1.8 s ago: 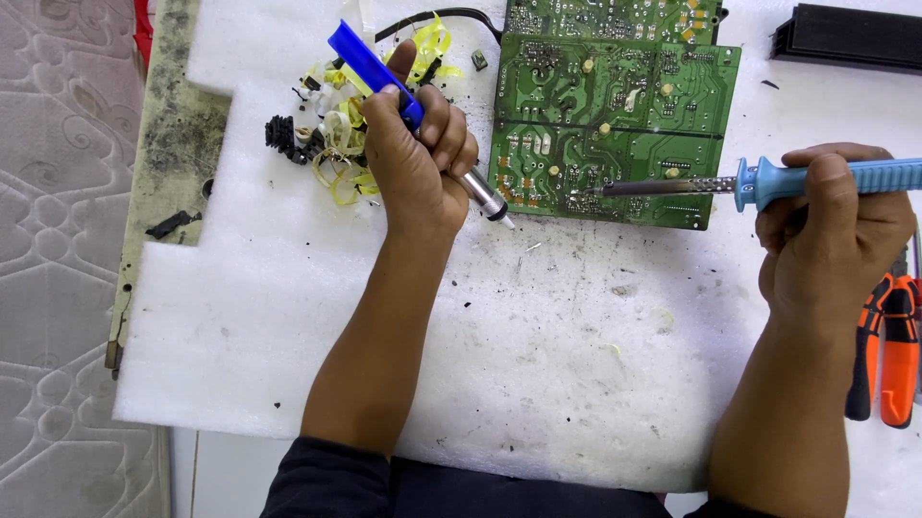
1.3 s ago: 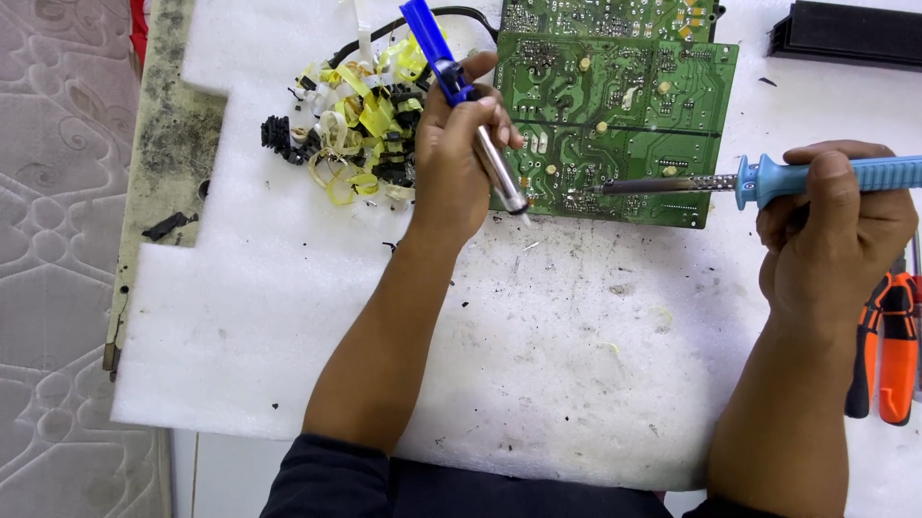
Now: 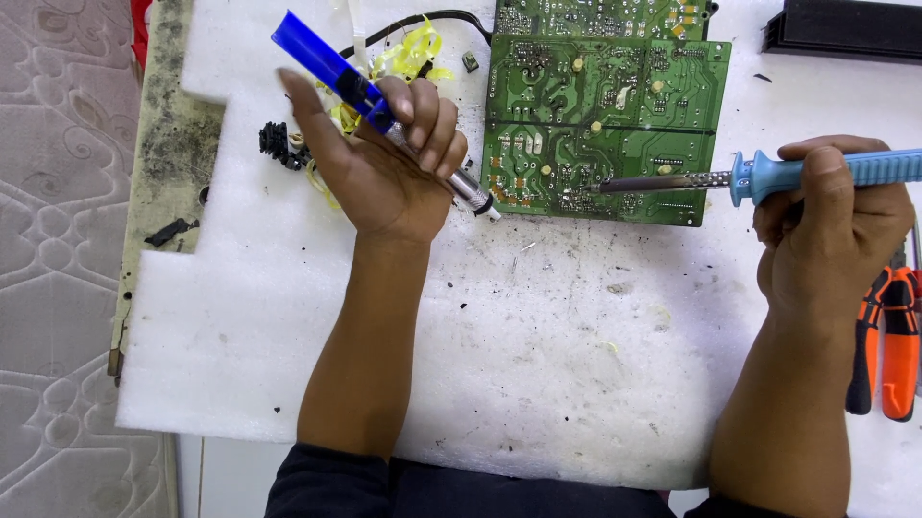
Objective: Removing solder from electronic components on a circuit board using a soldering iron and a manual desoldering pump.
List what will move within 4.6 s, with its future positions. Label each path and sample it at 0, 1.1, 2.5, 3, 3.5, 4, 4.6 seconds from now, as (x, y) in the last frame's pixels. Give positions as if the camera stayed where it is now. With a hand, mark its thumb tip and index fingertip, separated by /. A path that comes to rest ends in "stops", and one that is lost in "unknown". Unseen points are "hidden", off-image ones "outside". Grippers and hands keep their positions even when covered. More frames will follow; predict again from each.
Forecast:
blue and silver desoldering pump: (389, 121) (406, 125) (481, 96) (504, 93) (562, 119) (570, 126) (576, 130)
soldering iron with light blue handle: (766, 177) (771, 177) (821, 148) (873, 158) (881, 168) (877, 169) (855, 177)
left hand: (286, 84)/(409, 126) (407, 109)/(414, 51) (502, 75)/(504, 43) (518, 69)/(522, 47) (588, 106)/(593, 84) (595, 112)/(600, 88) (602, 120)/(605, 89)
right hand: (826, 145)/(788, 161) (834, 149)/(800, 164) (817, 121)/(816, 141) outside/(867, 154) outside/(887, 165) outside/(884, 161) (887, 140)/(852, 164)

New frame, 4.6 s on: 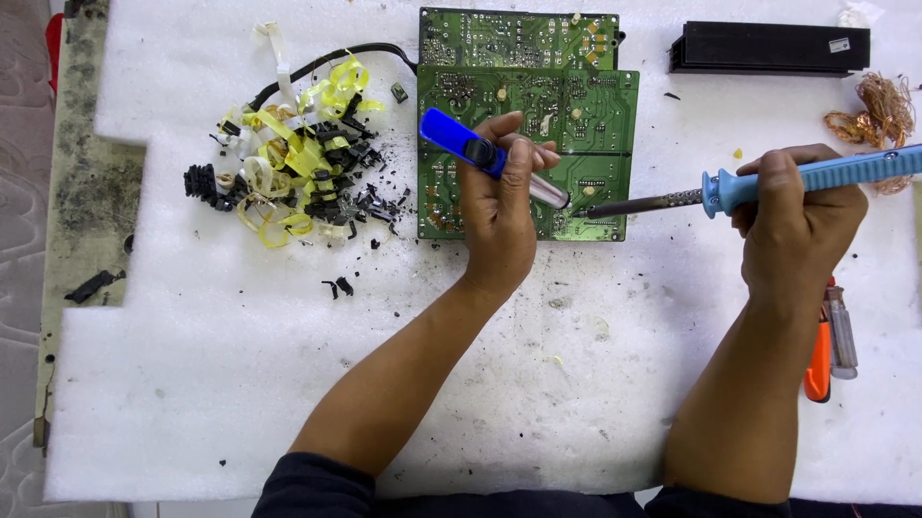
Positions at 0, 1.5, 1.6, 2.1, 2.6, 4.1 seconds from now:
blue and silver desoldering pump: (497, 163) (486, 153) (502, 160) (534, 182) (538, 184) (545, 194)
soldering iron with light blue handle: (752, 189) (788, 189) (796, 195) (789, 194) (786, 200) (785, 211)
left hand: (520, 154)/(520, 124) (508, 144)/(509, 112) (525, 151)/(527, 123) (563, 179)/(566, 146) (568, 184)/(569, 148) (576, 192)/(574, 152)
right hand: (773, 156)/(748, 177) (838, 152)/(794, 182) (851, 154)/(812, 190) (838, 157)/(798, 185) (823, 169)/(791, 192) (820, 177)/(788, 202)

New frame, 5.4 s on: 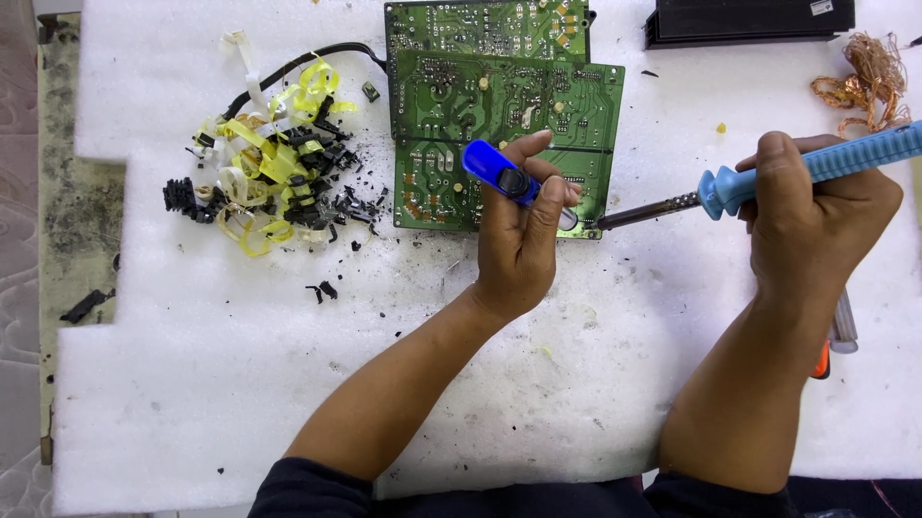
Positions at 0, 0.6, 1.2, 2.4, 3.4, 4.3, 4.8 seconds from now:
blue and silver desoldering pump: (521, 187) (523, 188) (524, 188) (525, 191) (524, 190) (498, 174) (492, 171)
soldering iron with light blue handle: (753, 184) (742, 186) (739, 184) (745, 168) (743, 172) (789, 185) (766, 188)
left hand: (552, 186)/(548, 142) (555, 188)/(550, 143) (558, 189)/(553, 145) (557, 191)/(555, 148) (555, 190)/(552, 150) (527, 169)/(520, 127) (516, 164)/(509, 124)
right hand: (772, 132)/(745, 168) (761, 136)/(738, 166) (762, 130)/(729, 160) (767, 112)/(729, 149) (764, 121)/(725, 150) (831, 151)/(802, 173) (787, 155)/(768, 172)

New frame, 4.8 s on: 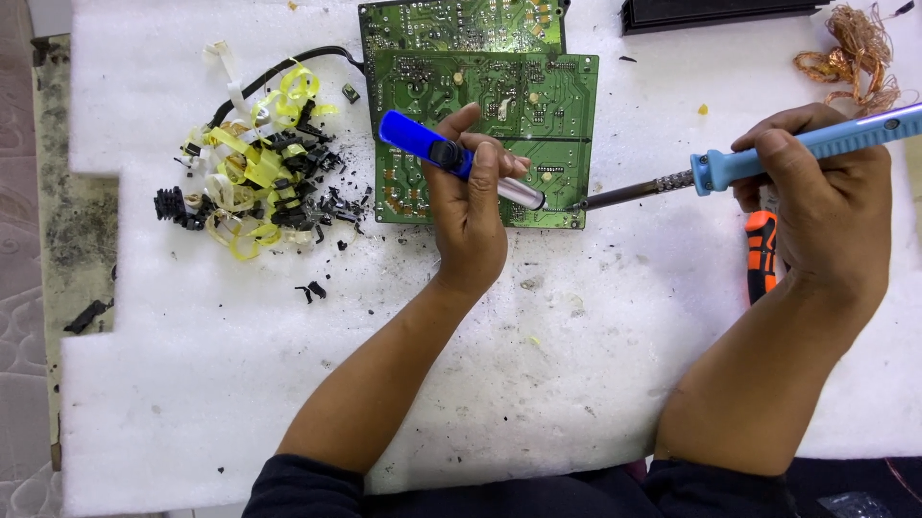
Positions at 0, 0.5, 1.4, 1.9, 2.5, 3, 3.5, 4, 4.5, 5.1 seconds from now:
blue and silver desoldering pump: (462, 163) (461, 161) (473, 166) (479, 171) (482, 172) (485, 174) (486, 174) (487, 175) (485, 176) (479, 170)
soldering iron with light blue handle: (740, 165) (737, 170) (742, 194) (736, 201) (732, 210) (733, 216) (733, 222) (731, 222) (733, 217) (740, 198)
left hand: (485, 154)/(477, 115) (483, 153)/(475, 112) (500, 160)/(491, 119) (507, 164)/(499, 126) (511, 168)/(505, 127) (512, 168)/(505, 130) (513, 171)/(507, 129) (516, 170)/(511, 130) (514, 172)/(508, 131) (508, 165)/(501, 125)
right hand: (759, 131)/(742, 149) (758, 136)/(737, 150) (752, 185)/(735, 173) (738, 194)/(725, 177) (730, 210)/(717, 189) (732, 222)/(717, 203) (736, 232)/(710, 210) (727, 221)/(713, 196) (706, 212)/(738, 198) (742, 165)/(767, 181)

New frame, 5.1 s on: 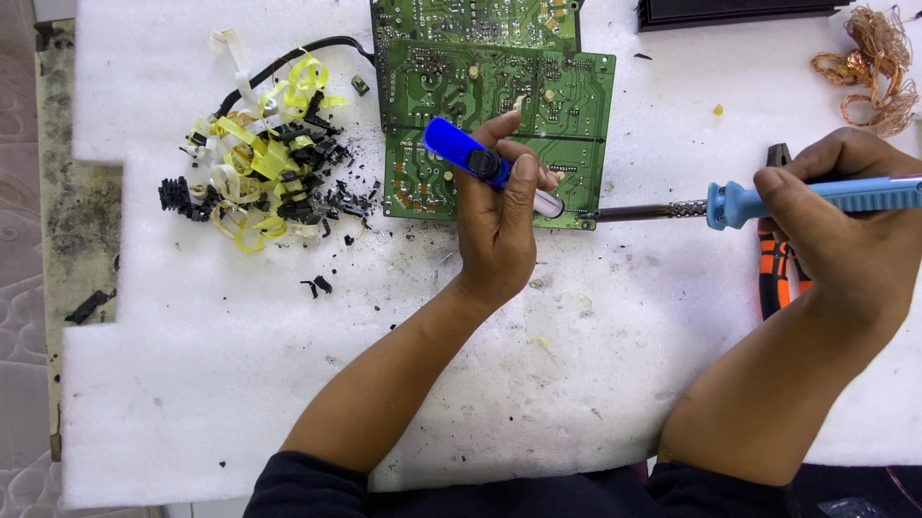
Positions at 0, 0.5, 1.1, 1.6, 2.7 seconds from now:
soldering iron with light blue handle: (758, 203) (755, 203) (742, 215) (734, 224) (718, 234)
left hand: (524, 164)/(518, 123) (528, 167)/(521, 126) (534, 171)/(527, 131) (538, 175)/(534, 132) (540, 176)/(538, 134)
right hand: (761, 169)/(786, 186) (754, 170)/(778, 185) (722, 194)/(752, 204) (707, 209)/(741, 211) (684, 207)/(726, 220)

